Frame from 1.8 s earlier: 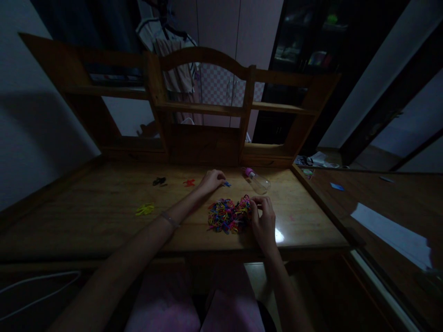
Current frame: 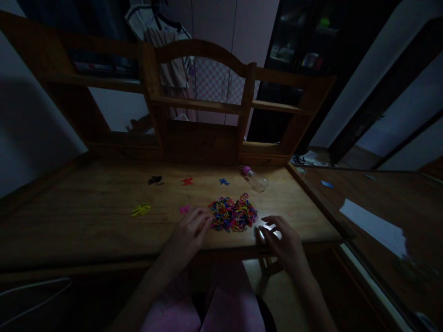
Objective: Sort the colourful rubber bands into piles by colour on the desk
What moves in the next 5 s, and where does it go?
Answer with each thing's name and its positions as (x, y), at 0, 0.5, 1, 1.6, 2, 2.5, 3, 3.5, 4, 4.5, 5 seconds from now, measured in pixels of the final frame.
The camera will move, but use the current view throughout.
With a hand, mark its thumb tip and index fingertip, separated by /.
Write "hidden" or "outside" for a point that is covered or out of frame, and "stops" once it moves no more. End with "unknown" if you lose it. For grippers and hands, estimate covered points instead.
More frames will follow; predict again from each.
red rubber band: hidden hidden hidden (251, 214) (257, 208) (239, 203) (242, 203) (240, 204) (253, 205) (252, 206) (242, 205)
yellow rubber band: hidden hidden hidden hidden hidden (236, 201) (228, 203) (233, 207) (177, 206) (170, 207) (174, 206)
left hand: (211, 219)/(215, 220) (213, 218)/(215, 224) (213, 218)/(215, 225) (214, 218)/(215, 226) (213, 217)/(216, 224) (235, 205)/(236, 201) (228, 203)/(228, 202) (234, 209)/(233, 206) (179, 207)/(176, 204) (171, 209)/(168, 207) (173, 207)/(172, 206)
right hand: (264, 228)/(262, 221) (258, 224)/(253, 219) (262, 214)/(258, 212) (255, 216)/(253, 215) (260, 206)/(260, 206) (243, 207)/(242, 206) (244, 204)/(243, 202) (245, 204)/(246, 201) (256, 205)/(257, 202) (255, 206)/(255, 203) (244, 207)/(243, 204)

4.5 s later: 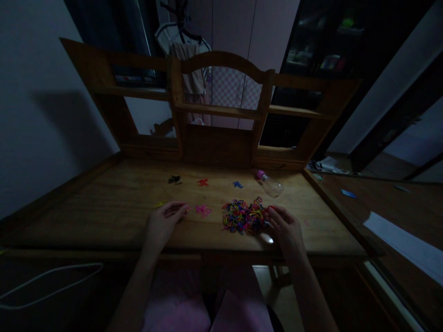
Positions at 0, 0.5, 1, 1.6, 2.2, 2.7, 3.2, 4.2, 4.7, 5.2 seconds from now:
red rubber band: (267, 210) (257, 209) (255, 209) (225, 183) (205, 180) hidden hidden hidden hidden hidden
yellow rubber band: (188, 206) (192, 205) (159, 205) hidden hidden hidden hidden hidden hidden hidden
left hand: (189, 207)/(186, 205) (191, 206)/(190, 205) (159, 204)/(156, 204) (148, 203)/(149, 201) (148, 204)/(150, 202) (202, 216)/(203, 213) (244, 211)/(249, 210) (247, 210)/(250, 210) (245, 208)/(246, 202) unknown
right hand: (270, 211)/(270, 208) (259, 211)/(258, 208) (257, 211)/(257, 209) (226, 182)/(226, 182) (207, 176)/(208, 173) (253, 168)/(251, 175) (262, 172)/(258, 178) stops

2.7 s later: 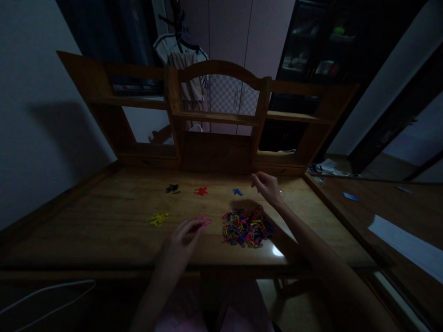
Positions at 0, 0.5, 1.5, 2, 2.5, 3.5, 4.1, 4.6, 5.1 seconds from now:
left hand: (201, 229)/(202, 225) (245, 221)/(250, 221) (249, 221)/(251, 220) (246, 219)/(246, 212) unknown
right hand: (253, 176)/(251, 183) (262, 179)/(259, 186) (263, 179)/(260, 187) (262, 180)/(259, 187) (260, 181)/(258, 188) (262, 181)/(259, 187) (260, 181)/(258, 188) (261, 181)/(259, 187) (264, 179)/(262, 186)

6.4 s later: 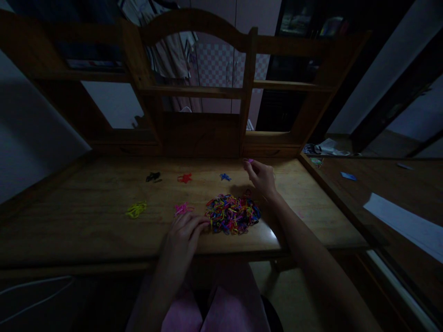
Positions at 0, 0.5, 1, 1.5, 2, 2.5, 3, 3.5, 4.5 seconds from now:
left hand: (204, 224)/(209, 224) (200, 220)/(213, 208) (238, 220)/(240, 217) (234, 211)/(235, 213) (237, 217)/(239, 214) (236, 217)/(237, 216) (233, 219)/(237, 217) (214, 213)/(217, 215) (211, 209)/(220, 199)

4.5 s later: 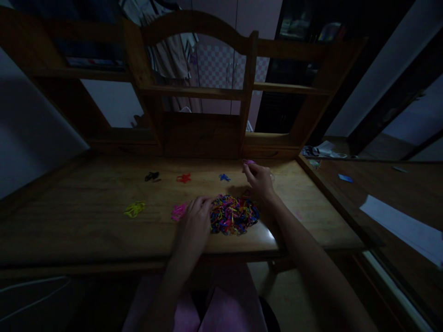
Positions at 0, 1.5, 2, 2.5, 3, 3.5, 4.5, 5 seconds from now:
pink rubber band: hidden (229, 212) (227, 206) (220, 204) (211, 201) (209, 203) (173, 212) hidden
red rubber band: hidden hidden hidden (222, 201) (214, 199) (212, 201) hidden hidden
left hand: (210, 209)/(219, 199) (228, 210)/(225, 210) (226, 207)/(227, 205) (222, 205)/(222, 199) (211, 200)/(208, 198) (207, 202)/(207, 203) (169, 215)/(172, 208) (223, 204)/(224, 201)
right hand: (245, 166)/(244, 173) (241, 168)/(242, 176) (243, 168)/(242, 176) (242, 168)/(243, 178) (220, 205)/(215, 201) (216, 199)/(216, 198) (199, 157)/(197, 158) (233, 175)/(233, 182)

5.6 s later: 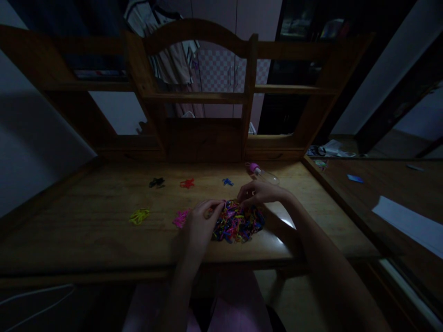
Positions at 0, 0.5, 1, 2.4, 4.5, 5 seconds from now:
left hand: (224, 205)/(225, 205) (222, 210)/(220, 212) (219, 212)/(216, 212) (224, 218)/(226, 217) (212, 207)/(221, 194) (188, 215)/(197, 201)
right hand: (243, 207)/(240, 203) (244, 202)/(241, 201) (245, 203)/(243, 202) (240, 211)/(236, 209) (229, 206)/(226, 204) (243, 173)/(238, 182)

